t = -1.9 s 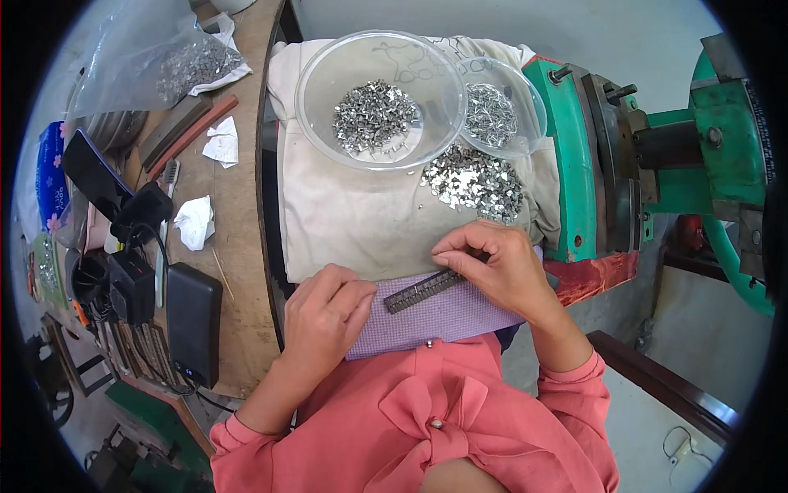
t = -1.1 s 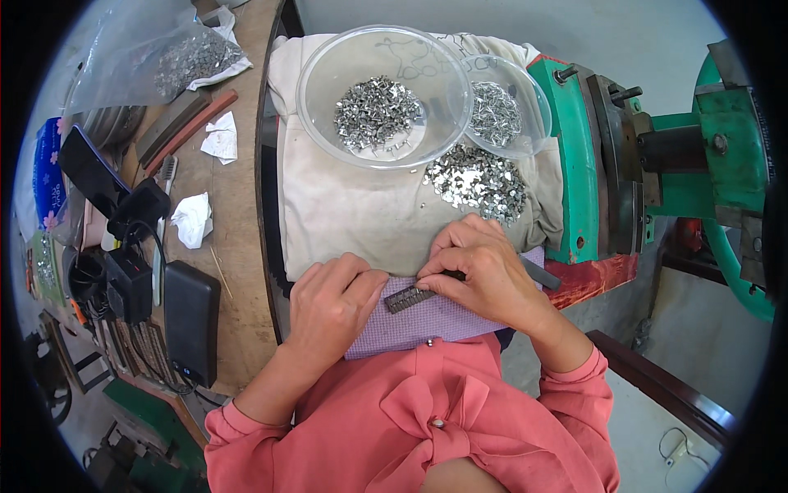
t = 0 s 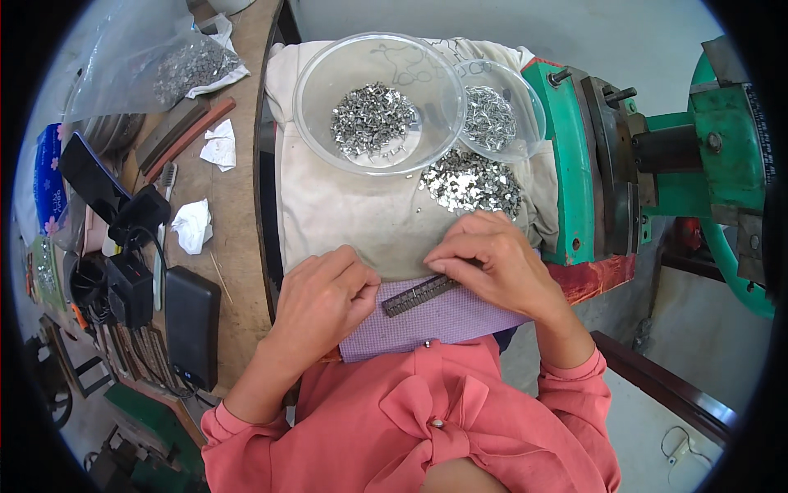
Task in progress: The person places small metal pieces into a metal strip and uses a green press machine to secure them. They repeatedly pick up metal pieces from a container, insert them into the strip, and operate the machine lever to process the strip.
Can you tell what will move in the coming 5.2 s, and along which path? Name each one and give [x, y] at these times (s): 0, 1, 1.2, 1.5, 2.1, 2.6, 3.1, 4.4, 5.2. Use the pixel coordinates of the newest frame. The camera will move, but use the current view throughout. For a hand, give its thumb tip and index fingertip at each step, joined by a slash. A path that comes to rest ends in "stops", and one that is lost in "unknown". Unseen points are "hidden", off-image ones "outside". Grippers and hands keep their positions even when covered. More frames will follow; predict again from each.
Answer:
slotted metal strip: [420, 293] [420, 293] [419, 294] [421, 292] [420, 278] stops
left hand: [364, 285]/[365, 280] [362, 323]/[349, 308] [381, 327]/[368, 308] [384, 322]/[375, 306] [373, 301]/[366, 278] [375, 308]/[376, 272] [386, 304]/[410, 277] [382, 306]/[409, 277] [374, 307]/[389, 274]
right hand: [439, 269]/[437, 261] [438, 278]/[439, 271] [436, 283]/[435, 271] [451, 288]/[450, 269] [452, 290]/[455, 267] [449, 258]/[450, 247] [458, 252]/[459, 245] [425, 236]/[428, 227] [450, 257]/[455, 250]

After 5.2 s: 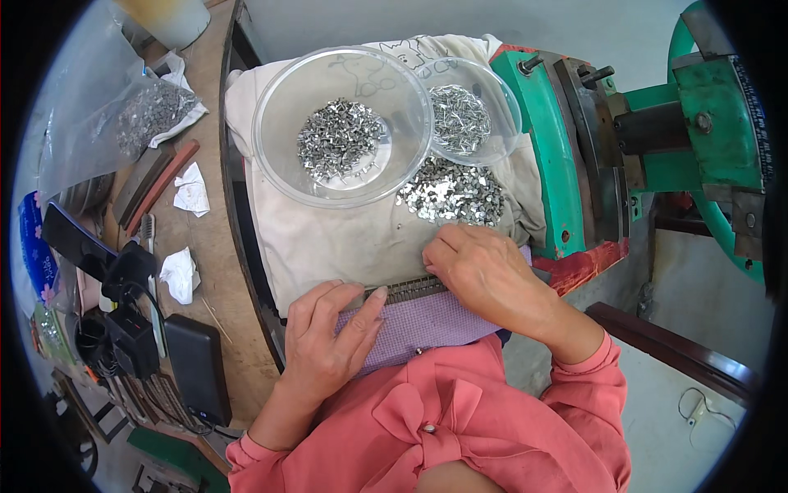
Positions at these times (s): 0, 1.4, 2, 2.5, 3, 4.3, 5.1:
left hand: [370, 325]/[380, 294] [388, 305]/[388, 294] [351, 311]/[344, 295] [356, 311]/[351, 298] [381, 299]/[385, 294] [357, 281]/[352, 262] [348, 265]/[337, 245]
right hand: [439, 267]/[443, 258] [439, 281]/[443, 271] [442, 280]/[443, 272] [465, 257]/[464, 249] [458, 118]/[461, 109] [452, 269]/[453, 263] [450, 267]/[456, 265]

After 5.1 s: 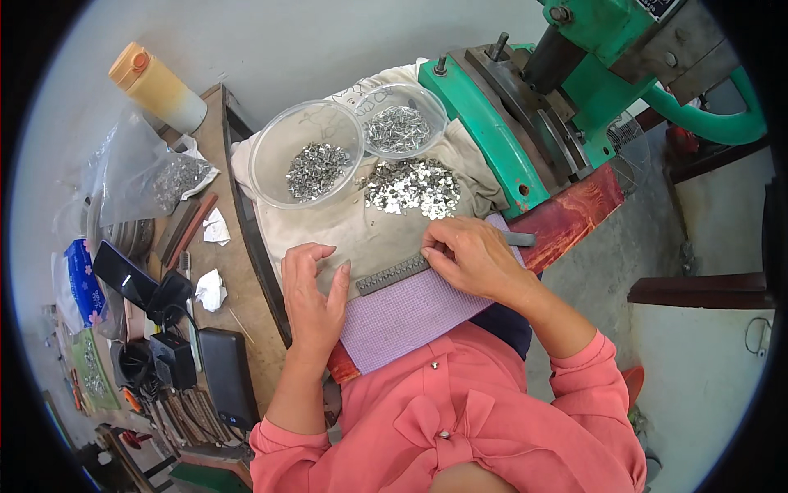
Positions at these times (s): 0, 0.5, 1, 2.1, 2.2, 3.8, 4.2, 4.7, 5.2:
slotted metal strip: [392, 275] [392, 275] [392, 275] [394, 277] [394, 278] [574, 161] [552, 135] [550, 135] [546, 139]
flat metal bar: [518, 239] [502, 242] [519, 249] [406, 287] [406, 287] [585, 200] [566, 178] [556, 152] [556, 152]
left hand: [344, 268]/[330, 251] [344, 282]/[333, 269] [336, 291]/[332, 294] [365, 307]/[354, 311] [365, 307]/[354, 312] [567, 162]/[564, 157] [559, 187]/[562, 173] [539, 183]/[562, 153] [533, 189]/[561, 152]
right hand: [430, 251]/[437, 249] [509, 263]/[514, 243] [524, 261]/[528, 240] [433, 285]/[425, 253] [434, 285]/[427, 253] [586, 220]/[601, 211] [570, 209]/[585, 195] [574, 157]/[572, 141] [564, 141]/[558, 144]

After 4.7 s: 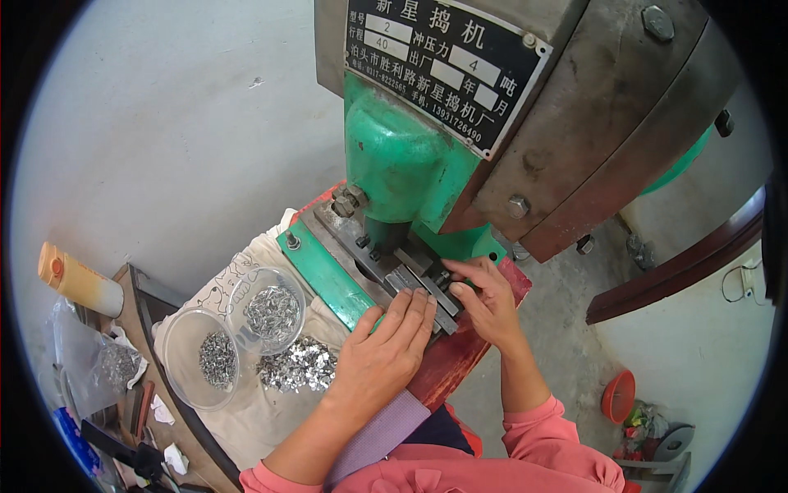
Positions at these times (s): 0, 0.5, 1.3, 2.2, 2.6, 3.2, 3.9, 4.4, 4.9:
slotted metal strip: [410, 285] [408, 288] [415, 293] [403, 262] [393, 266] [403, 261] [409, 291] [407, 293] [415, 291]
flat metal bar: [430, 287] [430, 287] [429, 295] [417, 262] [404, 265] [415, 261] [421, 292] stops
green press handwheel: [681, 166] [681, 166] hidden hidden hidden hidden hidden [685, 154] [627, 205]
sliding steel die holder: [408, 287] [408, 287] [407, 299] [400, 271] [390, 275] [400, 272] [401, 298] stops
left hand: [409, 337]/[427, 300] [408, 339]/[425, 300] [428, 334]/[382, 274] [403, 282]/[357, 229] [400, 285]/[355, 228] [401, 284]/[354, 226] [419, 324]/[375, 268] [418, 331]/[374, 273] [428, 336]/[370, 274]
right hand: [449, 286]/[445, 267] [434, 274]/[432, 274] [693, 119]/[683, 109] [699, 93]/[692, 85] [687, 121]/[687, 110] [698, 85]/[694, 72] [702, 86]/[694, 85] [646, 152]/[648, 147] [450, 258]/[444, 261]

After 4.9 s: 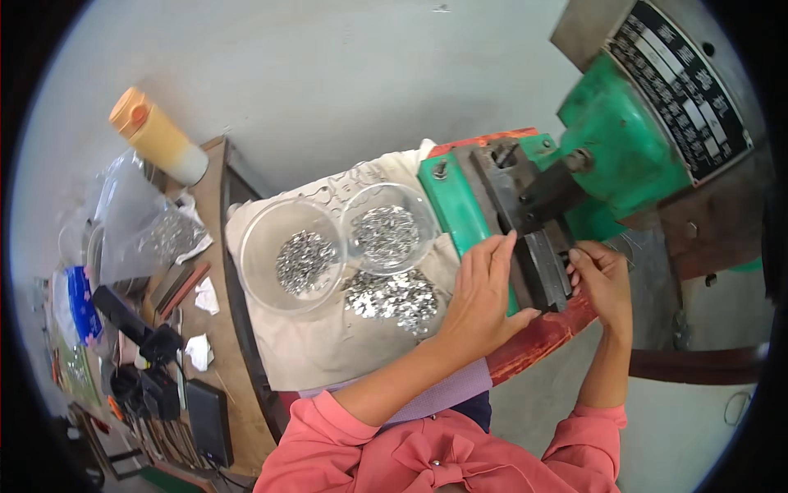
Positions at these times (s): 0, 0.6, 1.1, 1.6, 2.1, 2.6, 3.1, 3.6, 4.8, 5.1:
slotted metal strip: [542, 265] [545, 264] [542, 268] [411, 284] [281, 223] [406, 395] [404, 384] stops
flat metal bar: [553, 265] [553, 265] [568, 292] [448, 297] [334, 265] [467, 369] [441, 371] hidden [448, 368] [448, 368]
left hand: [529, 312]/[512, 231] [540, 299]/[529, 221] [539, 314]/[536, 262] [418, 287]/[433, 272] [276, 249]/[276, 220] [388, 402]/[399, 396] [380, 402]/[373, 383] [354, 349]/[350, 331] [360, 336]/[355, 332] [375, 349]/[370, 343]
right hand: [574, 249]/[564, 249] [581, 259]/[584, 260] [587, 344]/[588, 344] [486, 295]/[488, 276] [372, 257]/[380, 232] [501, 358]/[508, 356] [453, 367]/[456, 356] [431, 347]/[423, 337] [448, 330]/[443, 322] [452, 348]/[447, 340]

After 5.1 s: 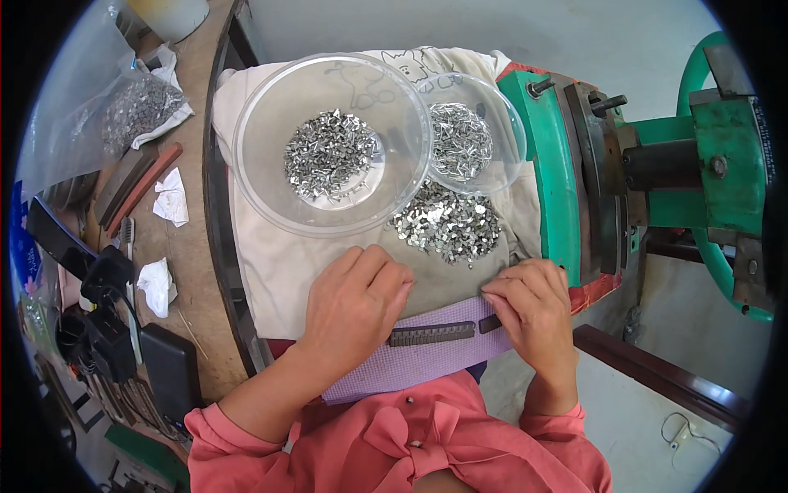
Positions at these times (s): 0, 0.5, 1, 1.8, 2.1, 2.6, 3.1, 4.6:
flat metal bar: [490, 323] [487, 325] [484, 327] [532, 303] hidden hidden hidden [541, 303]
left hand: [401, 287]/[399, 280] [385, 301]/[385, 283] [393, 292]/[394, 286] [383, 340]/[386, 331] [387, 346]/[389, 337] [392, 353]/[391, 330] [393, 355]/[392, 332] [404, 253]/[408, 244]
right hand: [491, 297]/[492, 288] [438, 268]/[439, 258] [476, 316]/[483, 306] [526, 316]/[538, 299] [480, 316]/[489, 302] [432, 273]/[436, 266] [425, 308]/[433, 301] [432, 281]/[437, 269]

